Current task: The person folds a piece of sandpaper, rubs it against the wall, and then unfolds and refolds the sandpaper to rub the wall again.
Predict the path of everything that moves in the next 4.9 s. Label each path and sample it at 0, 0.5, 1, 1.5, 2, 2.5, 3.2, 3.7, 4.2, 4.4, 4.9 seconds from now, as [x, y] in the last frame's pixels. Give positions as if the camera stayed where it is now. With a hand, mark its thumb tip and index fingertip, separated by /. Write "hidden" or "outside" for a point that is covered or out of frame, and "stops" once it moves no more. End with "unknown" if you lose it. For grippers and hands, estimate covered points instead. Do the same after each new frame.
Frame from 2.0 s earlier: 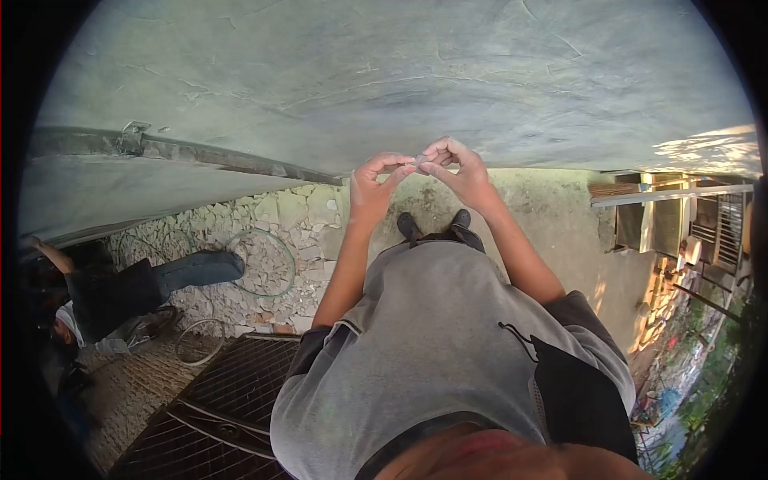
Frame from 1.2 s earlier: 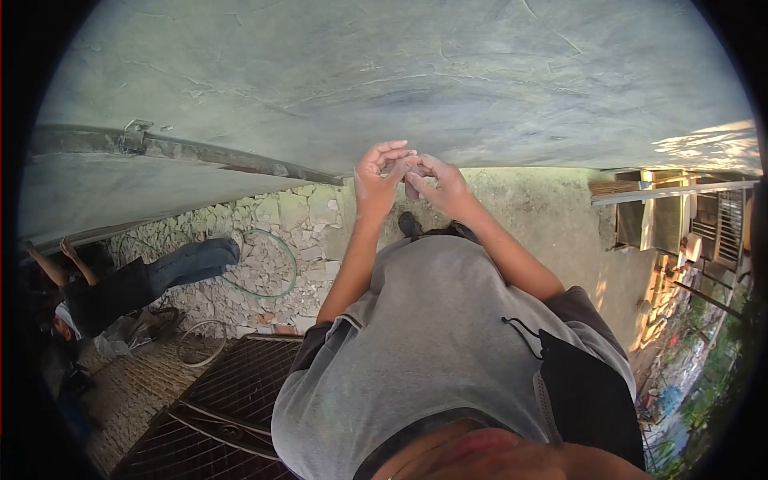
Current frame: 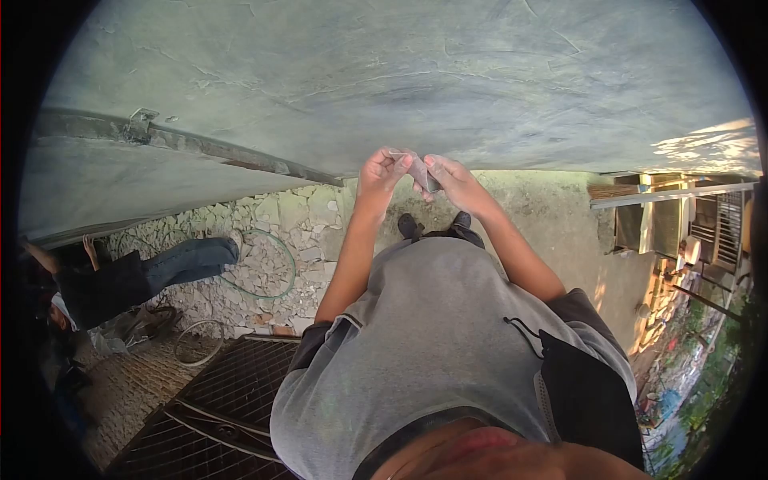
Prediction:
small piece of sandpaper: [419, 169] [411, 162] [410, 161] [409, 161] [414, 159] [422, 160] [436, 160] [489, 157] [553, 168] [562, 169] [571, 158]
left hand: [407, 157]/[407, 156] [394, 154]/[394, 157] [383, 154]/[390, 142] [402, 158]/[401, 142] [397, 153]/[400, 146] [406, 154]/[402, 147] [418, 151]/[418, 142] [482, 157]/[473, 141] [534, 167]/[535, 159] [548, 174]/[546, 166] [561, 175]/[565, 165]
right hand: [429, 158]/[415, 176] [418, 168]/[413, 167] [415, 171]/[418, 159] [420, 163]/[416, 176] [423, 171]/[423, 158] [427, 168]/[427, 151] [441, 173]/[442, 162] [503, 157]/[499, 156] [557, 168]/[564, 152] [566, 170]/[569, 164] [575, 148]/[572, 162]

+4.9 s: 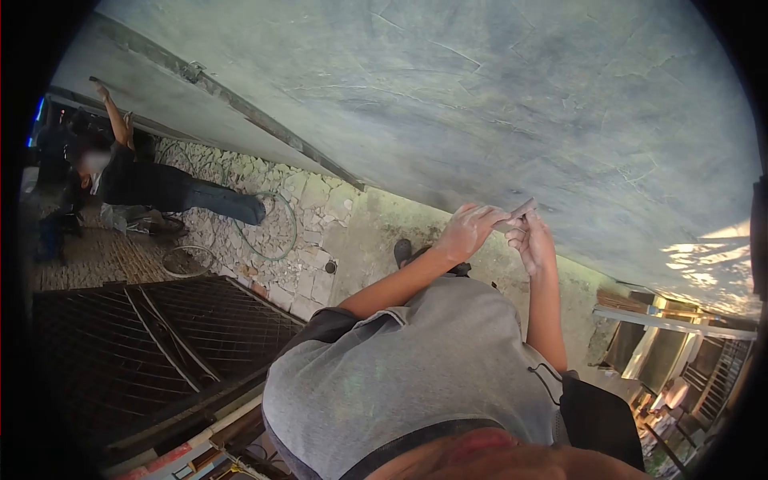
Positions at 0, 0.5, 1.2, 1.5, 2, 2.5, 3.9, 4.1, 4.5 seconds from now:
small piece of sandpaper: [518, 212] [515, 211] [514, 210] [515, 219] [675, 214] [693, 213] [654, 202] [592, 183] [499, 200]
left hand: [496, 224]/[504, 216] [487, 223]/[500, 217] [504, 230]/[509, 214] [512, 238]/[519, 215] [480, 179]/[473, 149] [447, 143]/[418, 103] [411, 129]/[406, 119] [424, 145]/[433, 141] [483, 194]/[467, 163]
right hand: [531, 205]/[521, 218] [528, 201]/[512, 203] [521, 218]/[506, 219] [525, 210]/[505, 210] [678, 216]/[670, 209] [690, 210]/[682, 209] [652, 198]/[641, 203] [586, 185]/[586, 195] [503, 206]/[505, 210]

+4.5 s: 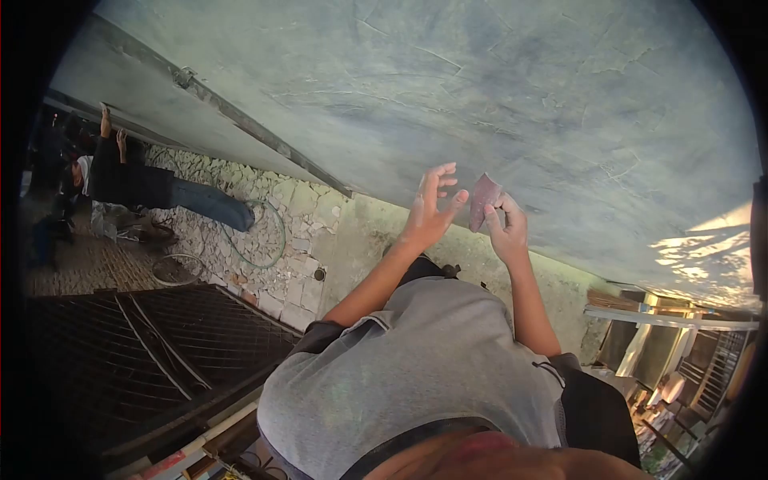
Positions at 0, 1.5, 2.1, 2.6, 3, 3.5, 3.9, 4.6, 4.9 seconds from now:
small piece of sandpaper: [484, 200] [319, 56] [377, 90] [323, 82] [294, 90] [292, 102] [273, 109] [259, 125] [257, 122]
left hand: [467, 195]/[451, 165] [318, 71]/[320, 51] [409, 110]/[385, 87] [357, 94]/[325, 78] [318, 92]/[295, 87] [302, 98]/[286, 97] [282, 104]/[272, 106] [265, 118]/[260, 124] [266, 117]/[264, 123]
right hand: [487, 206]/[490, 210] [616, 200]/[649, 203] [597, 199]/[635, 185] [596, 198]/[635, 184] [596, 197]/[634, 183] [598, 197]/[634, 184] [593, 139]/[640, 139] [517, 67]/[603, 73] [522, 72]/[606, 77]

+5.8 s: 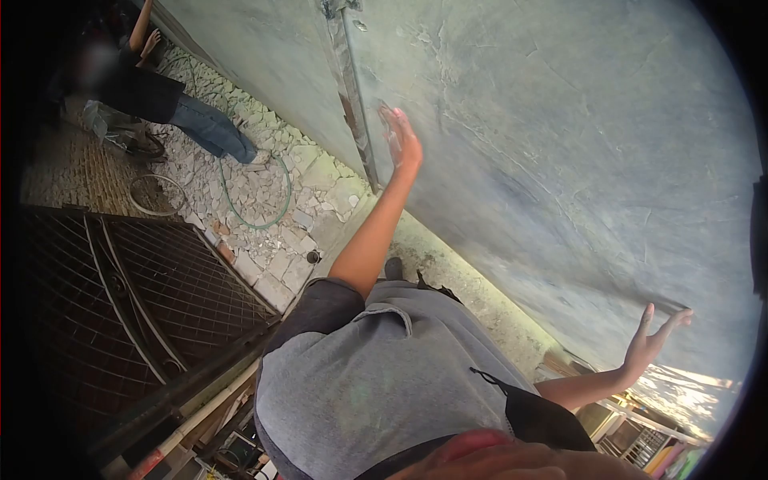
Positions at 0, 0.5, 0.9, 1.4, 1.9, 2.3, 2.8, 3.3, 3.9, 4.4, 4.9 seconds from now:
small piece of sandpaper: [384, 113] [426, 132] [491, 191] [558, 248] [578, 234] [576, 217] [532, 174] [553, 217] [562, 229] [563, 209] [556, 203]
left hand: [395, 111]/[378, 108] [457, 143]/[424, 125] [512, 211]/[489, 181] [577, 272]/[560, 238] [595, 261]/[576, 224] [595, 244]/[571, 201] [558, 198]/[518, 154] [575, 243]/[545, 203] [586, 253]/[559, 216] [587, 234]/[556, 193] [582, 226]/[547, 185]
right hand: [654, 305]/[689, 308] [679, 356]/[689, 371] [653, 339]/[668, 347] [659, 342]/[676, 363] stops

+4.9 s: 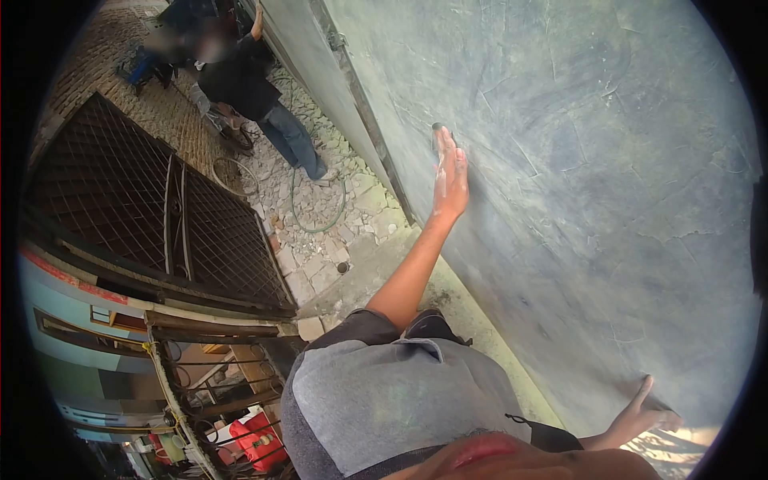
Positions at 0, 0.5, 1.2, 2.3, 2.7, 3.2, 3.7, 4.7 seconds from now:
small piece of sandpaper: [438, 134] [427, 129] [498, 203] [432, 153] [425, 144] [474, 217] [462, 204] [458, 209]
left hand: [463, 150]/[441, 129] [445, 142]/[430, 123] [532, 246]/[512, 201] [449, 158]/[434, 146] [433, 151]/[428, 136] [484, 231]/[477, 211] [464, 209]/[458, 192] [443, 200]/[446, 189]

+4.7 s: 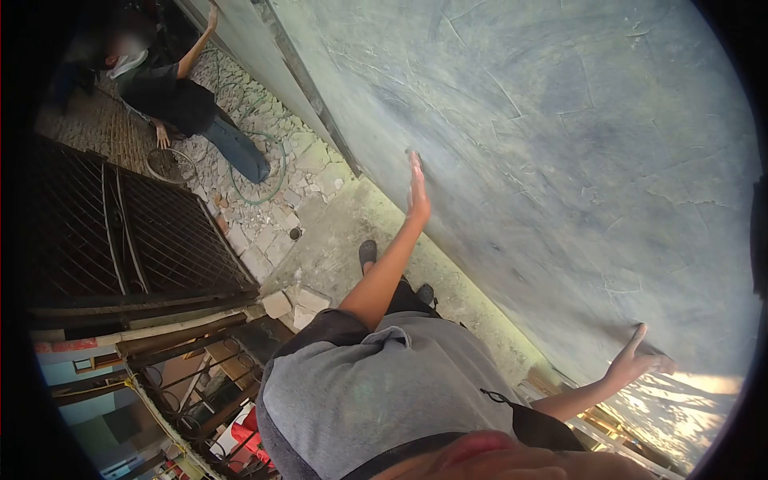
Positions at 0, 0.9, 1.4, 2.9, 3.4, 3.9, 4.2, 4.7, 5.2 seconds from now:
small piece of sandpaper: [412, 157] [433, 184] [421, 213] [451, 303] [421, 293] [392, 291] [385, 290] [388, 282] [388, 280]
left hand: [394, 150]/[395, 136] [446, 196]/[429, 176] [426, 218]/[421, 200] [433, 300]/[446, 282] [403, 291]/[410, 278] [380, 283]/[385, 268] [370, 281]/[376, 267] [374, 268]/[380, 248] [372, 268]/[379, 249]

